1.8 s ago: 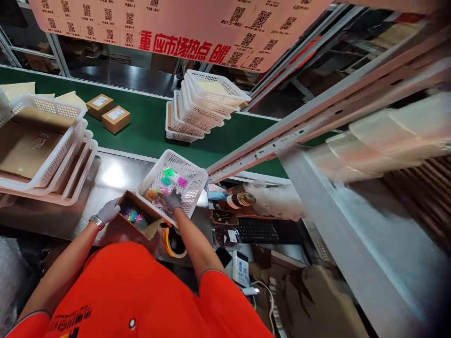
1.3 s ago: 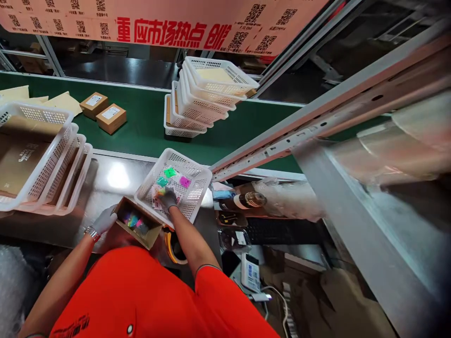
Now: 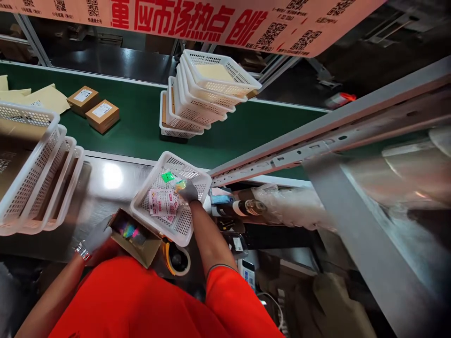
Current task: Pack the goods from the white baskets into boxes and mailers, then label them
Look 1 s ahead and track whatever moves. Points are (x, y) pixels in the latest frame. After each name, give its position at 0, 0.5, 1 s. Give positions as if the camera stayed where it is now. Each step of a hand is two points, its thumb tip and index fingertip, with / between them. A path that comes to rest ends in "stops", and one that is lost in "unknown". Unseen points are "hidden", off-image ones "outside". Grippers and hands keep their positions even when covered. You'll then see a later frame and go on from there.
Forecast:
bunch of green and pink trinket packets: (168, 192) (164, 190) (133, 235)
left hand: (111, 229)/(117, 227) (114, 229)/(121, 222) (112, 227)/(120, 216)
right hand: (178, 189)/(184, 181) (162, 186)/(166, 179) (144, 218)/(148, 197)

